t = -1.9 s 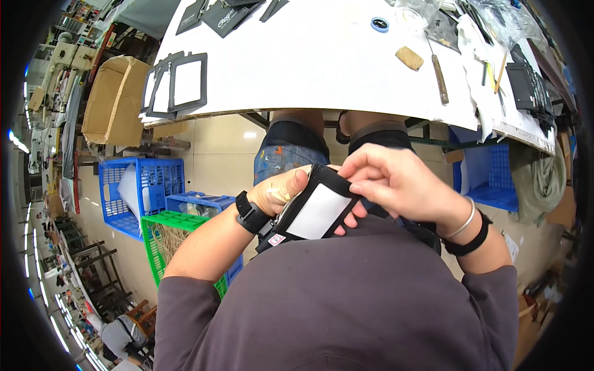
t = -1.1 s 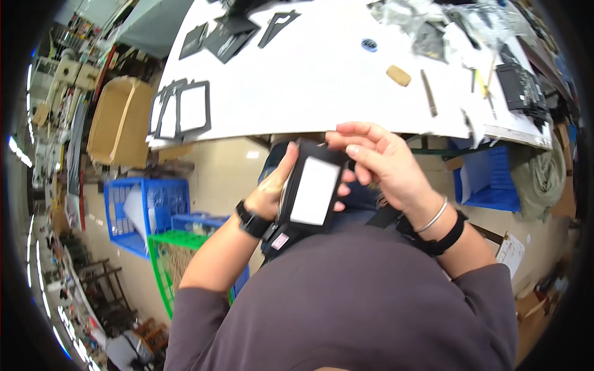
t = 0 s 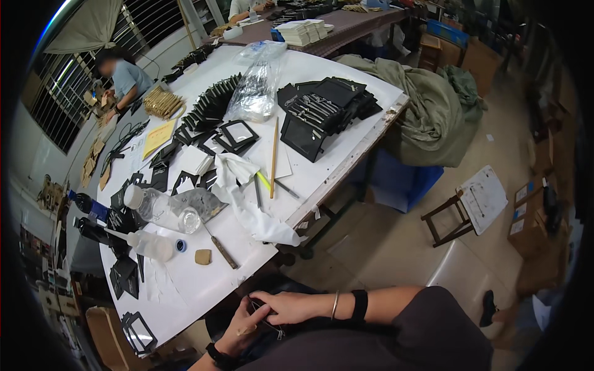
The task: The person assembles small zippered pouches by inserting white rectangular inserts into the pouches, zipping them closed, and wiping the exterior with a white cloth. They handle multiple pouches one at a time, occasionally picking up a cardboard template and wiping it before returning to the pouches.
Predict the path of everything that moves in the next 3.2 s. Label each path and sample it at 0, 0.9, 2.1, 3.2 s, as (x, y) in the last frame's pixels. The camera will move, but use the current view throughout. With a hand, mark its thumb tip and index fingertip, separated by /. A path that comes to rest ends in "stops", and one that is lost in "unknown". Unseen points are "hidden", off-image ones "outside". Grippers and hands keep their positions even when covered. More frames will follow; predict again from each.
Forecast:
black zippered pouch with window: (261, 310) (270, 309) hidden (247, 324)
left hand: (266, 309)/(259, 296) (262, 299)/(271, 300) (262, 288)/(270, 288) (241, 318)/(230, 312)
right hand: (271, 317)/(253, 294) (411, 126)/(412, 128) (409, 140)/(410, 140) (262, 316)/(256, 308)

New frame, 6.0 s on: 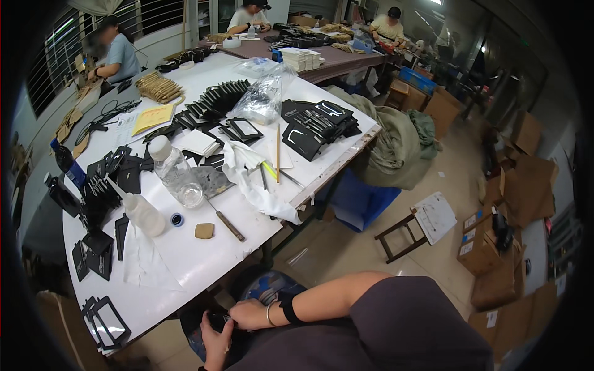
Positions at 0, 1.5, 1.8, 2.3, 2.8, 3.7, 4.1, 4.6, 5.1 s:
black zippered pouch with window: (219, 323) (233, 326) (232, 327) (234, 325) (236, 323) (235, 323) (204, 328) (195, 334) (211, 342)
left hand: (230, 323)/(208, 311) (232, 321)/(209, 316) (232, 320)/(209, 316) (233, 321)/(207, 315) (235, 318)/(204, 309) (234, 319)/(212, 310) (194, 325)/(197, 317) (204, 334)/(196, 322) (224, 353)/(210, 329)
right hand: (238, 324)/(239, 319) (248, 324)/(248, 315) (249, 324)/(251, 319) (236, 320)/(238, 311) (239, 319)/(236, 311) (251, 324)/(260, 320) (216, 318)/(223, 327) (227, 330)/(229, 323) (236, 332)/(245, 339)

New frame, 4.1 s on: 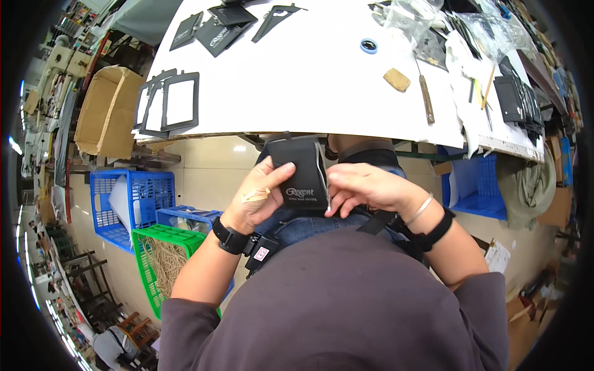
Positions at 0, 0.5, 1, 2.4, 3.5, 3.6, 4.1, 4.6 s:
black zippered pouch with window: (299, 173) (278, 175) (289, 200) (300, 189) (271, 135) (268, 141) (211, 114) (196, 87)
left hand: (291, 164)/(301, 157) (297, 182)/(297, 162) (303, 221)/(313, 182) (306, 206)/(306, 189) (253, 140)/(276, 133) (248, 137)/(271, 134) (184, 104)/(187, 87) (197, 103)/(186, 72)
right hand: (330, 175)/(320, 189) (329, 197)/(335, 191) (342, 209)/(342, 223) (339, 180)/(342, 191) (310, 146)/(309, 143) (302, 151)/(304, 155) (291, 161)/(293, 153) (520, 129)/(521, 135)

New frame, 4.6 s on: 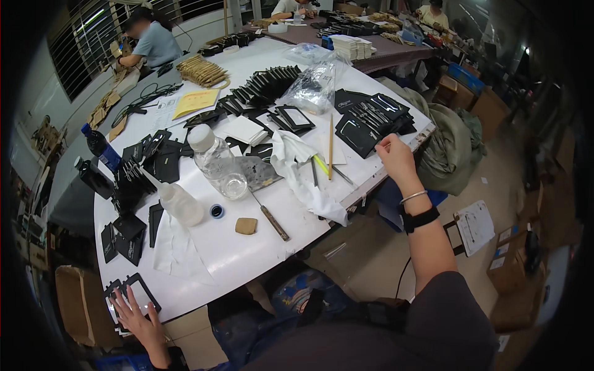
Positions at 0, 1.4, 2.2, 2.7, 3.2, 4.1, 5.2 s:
black zippered pouch with window: (356, 135) (251, 314) (256, 310) (254, 311) (260, 315) (264, 313) (265, 319)
left hand: (145, 305)/(126, 288) (226, 294)/(262, 286) (230, 290)/(265, 282) (233, 292)/(262, 288) (239, 294)/(271, 293) (243, 298)/(268, 290) (238, 305)/(275, 298)
right hand: (377, 145)/(383, 146) (254, 288)/(249, 285) (246, 282)/(243, 279) (250, 289)/(249, 286) (254, 295)/(251, 294) (261, 284)/(262, 281) (247, 287)/(256, 290)

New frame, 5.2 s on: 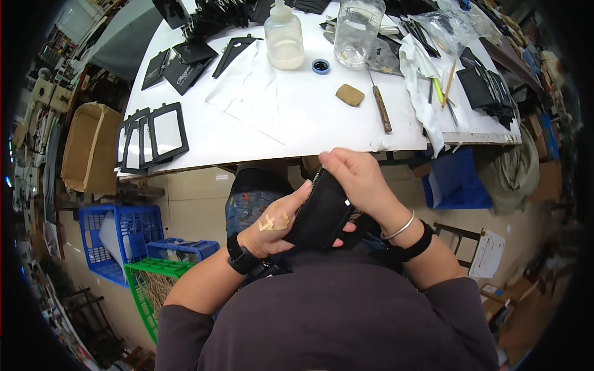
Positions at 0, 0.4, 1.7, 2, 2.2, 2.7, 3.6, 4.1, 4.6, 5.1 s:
black zippered pouch with window: (321, 210) (319, 211) (306, 194) (305, 197) (305, 196) (296, 191) (209, 208) (225, 190) (239, 180) (228, 182)
white wiping cloth: (251, 93) (251, 93) (251, 93) (251, 93) (251, 93) (251, 93) (246, 92) (291, 122) (471, 24) outside
left hand: (303, 177)/(344, 190) (304, 175)/(344, 189) (303, 210)/(313, 164) (304, 207)/(309, 162) (305, 206)/(308, 160) (300, 205)/(297, 159) (192, 212)/(205, 160) (197, 188)/(239, 148) (225, 177)/(234, 135) (225, 175)/(223, 141)
right hand: (323, 161)/(328, 171) (317, 163)/(326, 168) (320, 204)/(325, 204) (322, 210)/(326, 210) (320, 206)/(328, 207) (311, 200)/(319, 202) (272, 100)/(282, 95) (310, 105)/(305, 108) outside outside

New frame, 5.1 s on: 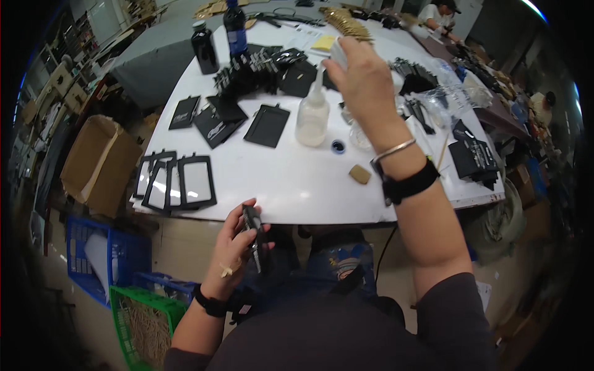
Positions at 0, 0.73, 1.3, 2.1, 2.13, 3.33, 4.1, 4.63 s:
black zippered pouch with window: (254, 238) (254, 248) (269, 275) (294, 301) (294, 302) (302, 301) (300, 279) (299, 267)
white wiping cloth: (340, 53) (325, 128) (301, 159) (317, 288) (318, 288) (319, 295) (310, 297) (316, 261)
translucent squeeze bottle: (313, 119) (277, 131) (244, 154) hidden hidden hidden hidden (306, 140)
left hand: (255, 233)/(251, 203) (252, 243)/(255, 215) (270, 269)/(275, 242) (302, 296)/(315, 287) (303, 297)/(316, 288) (310, 298)/(319, 280) (305, 277)/(311, 251) (300, 264)/(306, 237)
right hand: (328, 64)/(339, 50) (324, 81)/(317, 88) (306, 116)/(299, 117) (326, 293)/(318, 284) (324, 295)/(318, 287) (326, 303)/(319, 296) (320, 299)/(312, 292) (328, 269)/(316, 259)

